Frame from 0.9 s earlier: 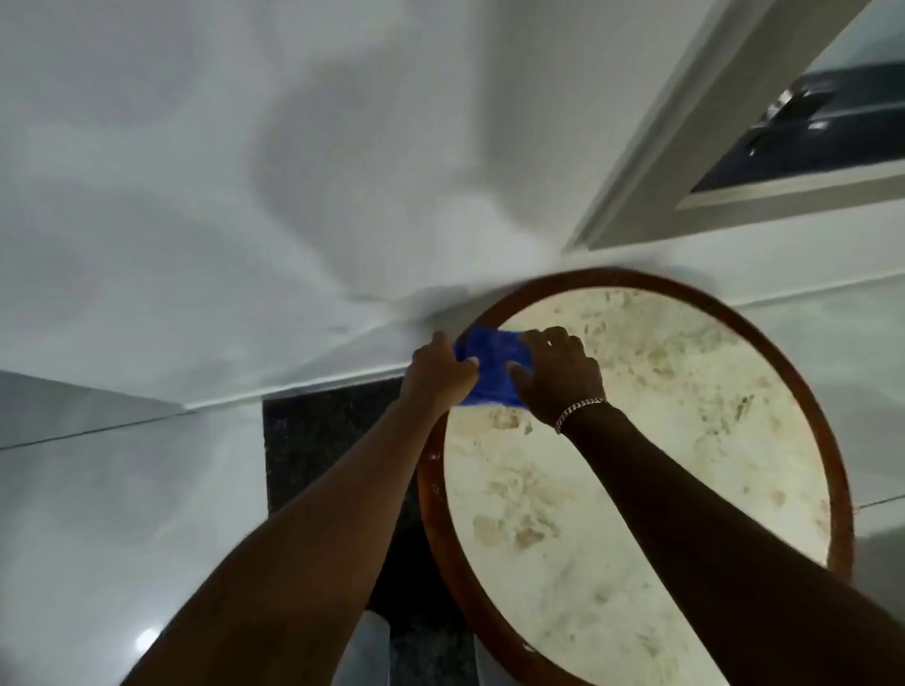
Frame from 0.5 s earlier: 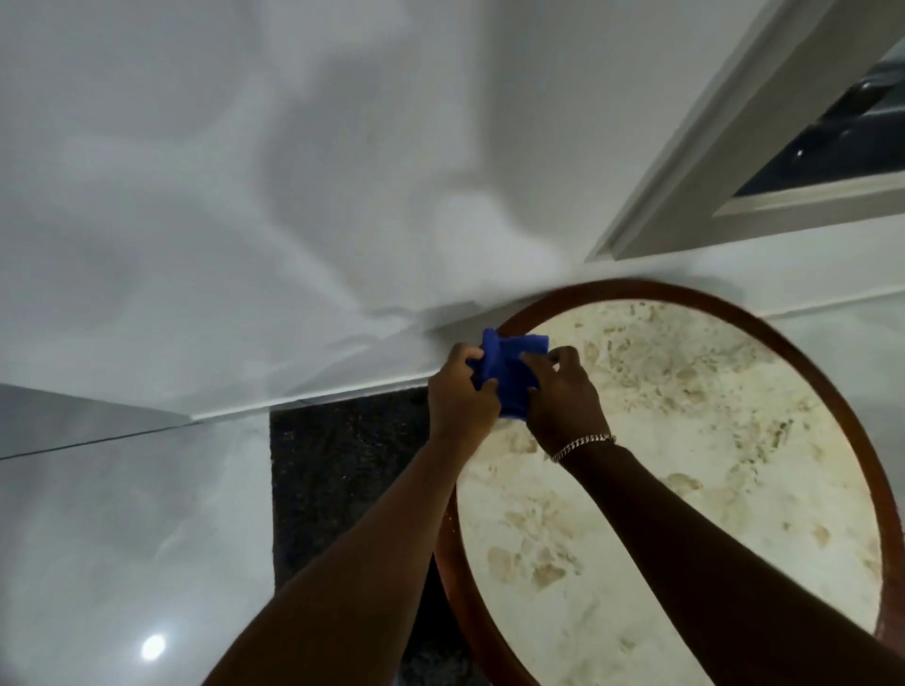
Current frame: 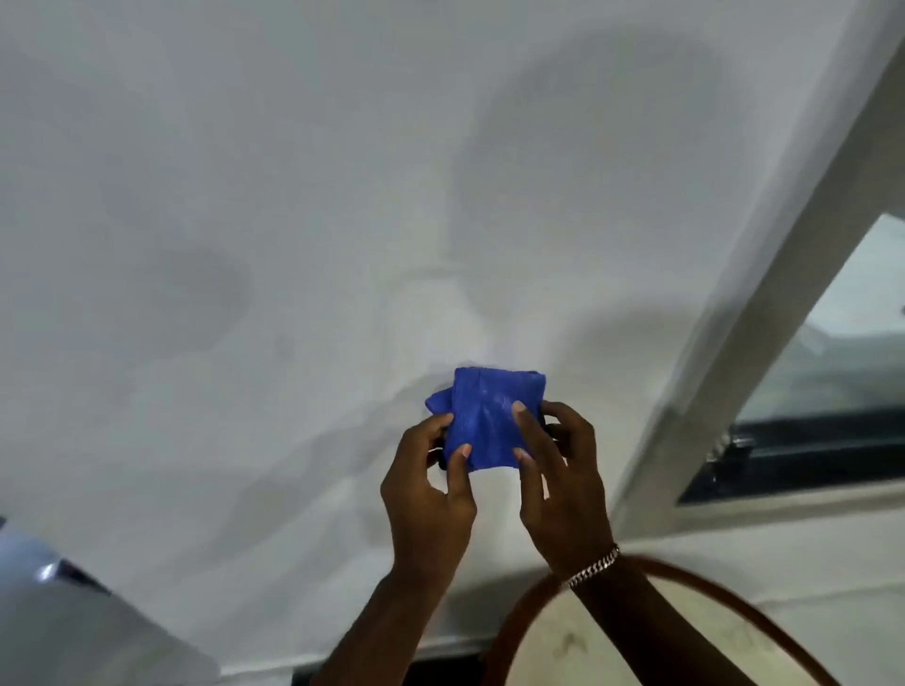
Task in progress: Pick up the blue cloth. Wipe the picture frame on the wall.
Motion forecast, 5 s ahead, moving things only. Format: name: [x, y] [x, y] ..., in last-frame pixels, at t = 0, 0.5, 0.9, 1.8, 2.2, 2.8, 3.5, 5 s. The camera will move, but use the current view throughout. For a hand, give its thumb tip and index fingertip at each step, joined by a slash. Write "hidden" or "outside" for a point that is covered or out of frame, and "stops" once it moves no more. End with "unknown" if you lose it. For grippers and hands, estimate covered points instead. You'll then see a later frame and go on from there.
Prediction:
blue cloth: [492, 416] outside outside outside outside outside outside outside
left hand: [461, 431]/[443, 402] outside outside unknown
right hand: [519, 434]/[522, 387] outside outside outside outside outside outside outside

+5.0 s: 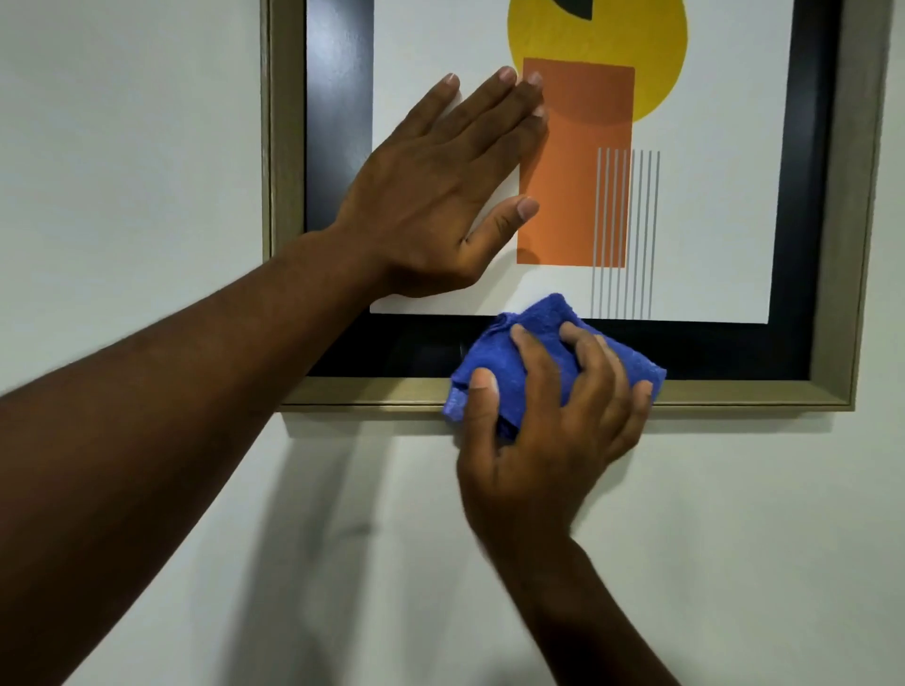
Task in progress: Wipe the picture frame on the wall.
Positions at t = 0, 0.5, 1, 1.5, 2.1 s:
blue cloth: [552, 368] [454, 364] [539, 379] [682, 384] [792, 407]
left hand: [527, 196]/[537, 94] [515, 191]/[531, 99] [517, 198]/[530, 104] [574, 295]/[555, 208] [721, 425]/[720, 402]
right hand: [486, 377]/[516, 338] [386, 374]/[406, 328] [488, 396]/[497, 361] [656, 403]/[629, 361] [773, 411]/[856, 402]

